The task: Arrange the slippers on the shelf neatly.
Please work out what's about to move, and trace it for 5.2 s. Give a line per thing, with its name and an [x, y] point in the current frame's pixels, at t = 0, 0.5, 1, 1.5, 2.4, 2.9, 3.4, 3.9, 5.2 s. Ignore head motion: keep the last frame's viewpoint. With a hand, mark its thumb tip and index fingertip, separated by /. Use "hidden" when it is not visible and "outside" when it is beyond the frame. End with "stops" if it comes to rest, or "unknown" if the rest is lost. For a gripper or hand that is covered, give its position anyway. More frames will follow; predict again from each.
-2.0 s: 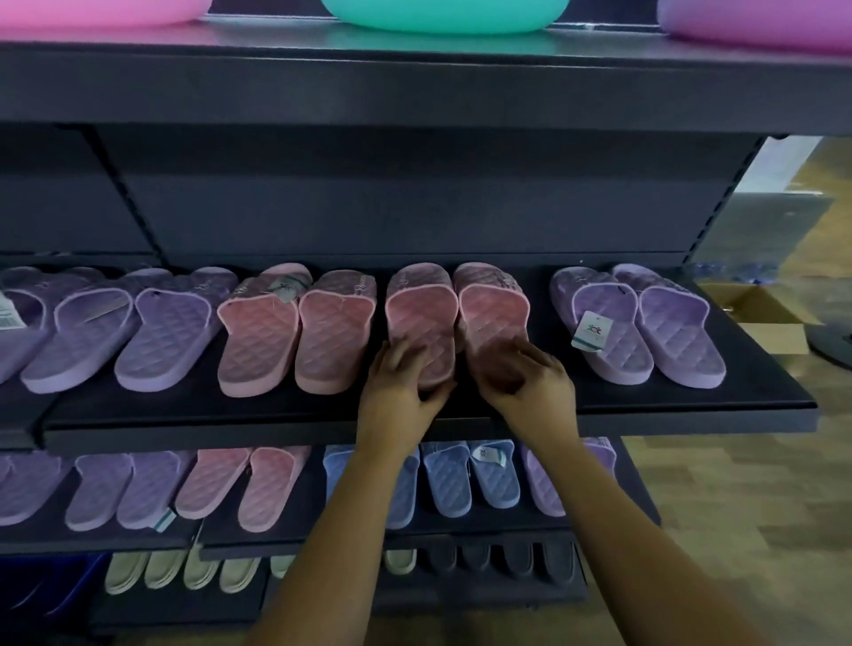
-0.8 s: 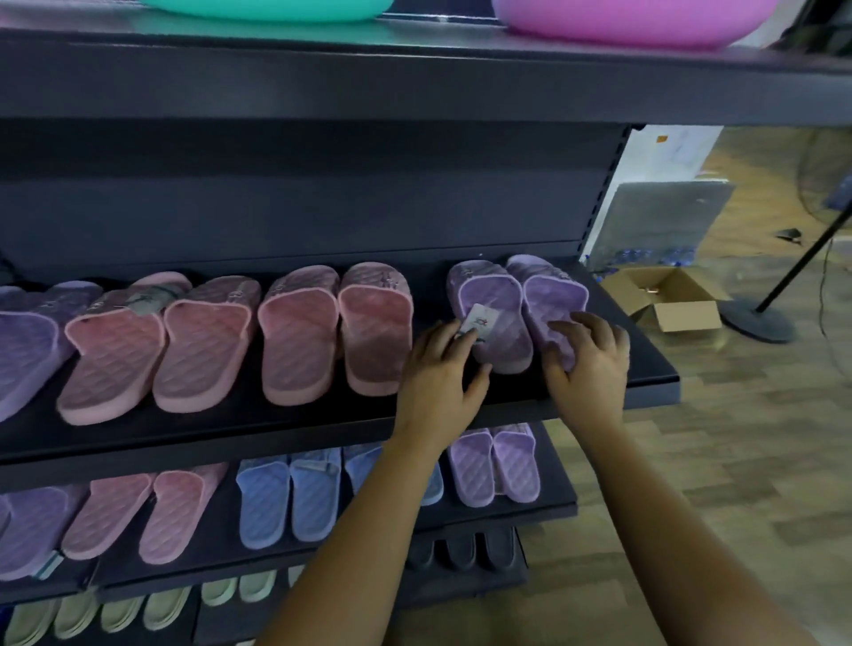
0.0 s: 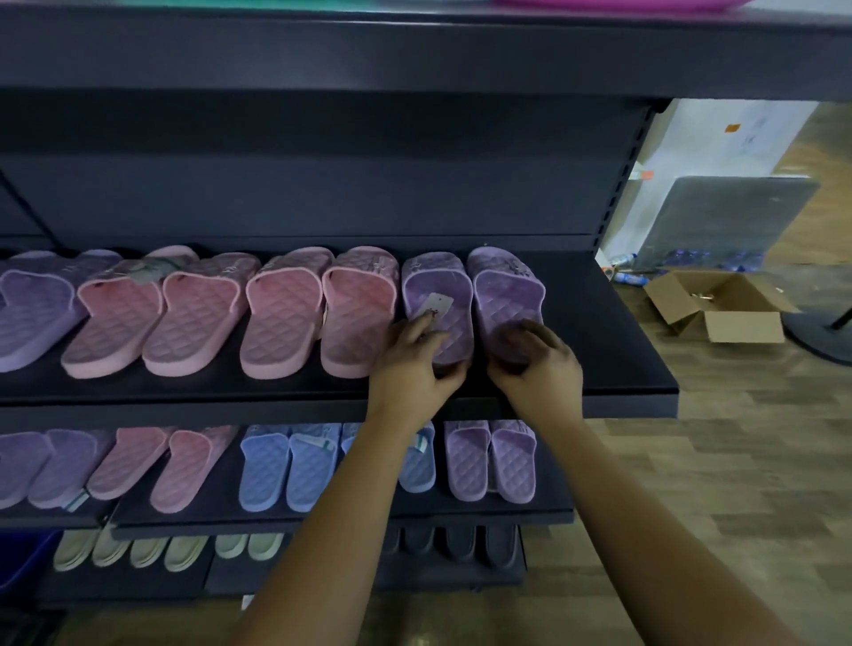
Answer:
lilac quilted slipper: [13, 466] [13, 466] [13, 466] [13, 466] [13, 466] [13, 466] [13, 466] [13, 466] outside
left hand: [466, 361]/[448, 340] [403, 366]/[399, 338] outside outside outside outside outside outside outside
right hand: [492, 363]/[499, 341] [457, 352]/[456, 327] [59, 509]/[73, 477] outside outside outside outside outside outside

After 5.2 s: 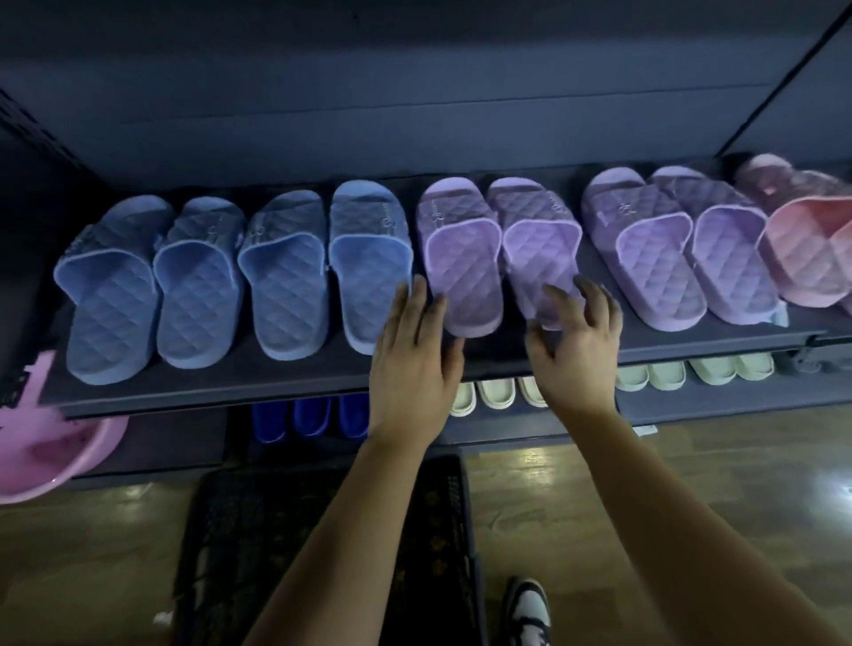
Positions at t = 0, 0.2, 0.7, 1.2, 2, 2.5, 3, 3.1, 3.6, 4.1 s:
purple quilted slipper: [646, 248] [646, 248] [646, 248] [646, 248] [620, 244] [601, 241] [593, 245] stops
purple quilted slipper: [722, 245] [722, 245] [722, 245] [722, 245] [705, 240] [687, 236] stops
pink quilted slipper: [796, 233] [796, 233] [796, 233] [796, 233] [796, 233] [796, 233] [796, 233] [796, 233] [790, 224] [752, 227]
pink quilted slipper: outside outside outside outside outside outside outside outside outside [827, 234]
left hand: [455, 337]/[437, 296] [507, 335]/[475, 284] [486, 336]/[476, 296] [590, 326]/[563, 286] [682, 324]/[643, 281] [661, 315]/[620, 272] [768, 317]/[744, 270] [820, 310]/[789, 266] [840, 290]/[802, 234] [824, 293]/[756, 262]
right hand: [535, 323]/[545, 293] [546, 330]/[552, 290] [536, 329]/[545, 303] [694, 302]/[685, 277] [714, 319]/[717, 288] [694, 314]/[707, 284] outside outside [845, 316]/outside [824, 305]/[847, 260]

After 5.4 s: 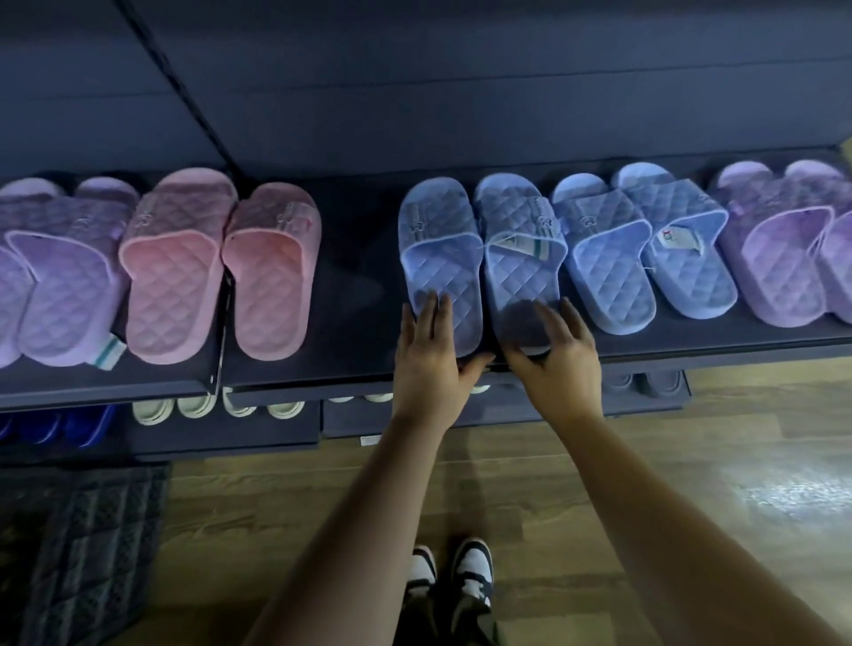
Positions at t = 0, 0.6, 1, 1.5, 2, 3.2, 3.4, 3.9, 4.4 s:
blue quilted slipper: [441, 264] [382, 259] [357, 257] [351, 264] stops
blue quilted slipper with tag: [520, 260] [463, 253] [438, 256] stops
small blue quilted slipper: [606, 253] [606, 253] [606, 253] [606, 253] [601, 250] [535, 254] stops
small blue slipper with tag: [678, 240] [678, 240] [678, 240] [678, 240] [668, 238] [619, 243] stops
violet quilted slipper: [769, 244] [769, 244] [769, 244] [769, 244] [769, 244] [769, 244] [769, 244] [770, 235] [703, 235]
violet quilted slipper: [832, 233] [832, 233] [832, 233] [832, 233] [832, 233] [832, 233] [832, 233] [825, 235] [752, 230]
left hand: [491, 346]/[442, 301] [411, 342]/[373, 291] [393, 338]/[360, 296] [594, 330]/[560, 289] [657, 326]/[612, 272] [688, 317]/[644, 274] [785, 314]/[732, 273] [809, 319]/[780, 272] [752, 313]/[713, 272]
right hand: [507, 341]/[535, 300] [442, 334]/[469, 300] [451, 322]/[465, 289] [674, 332]/[673, 303] [681, 315]/[703, 280] [777, 289]/[769, 267] outside/[851, 276] [837, 309]/outside [771, 305]/[787, 266]

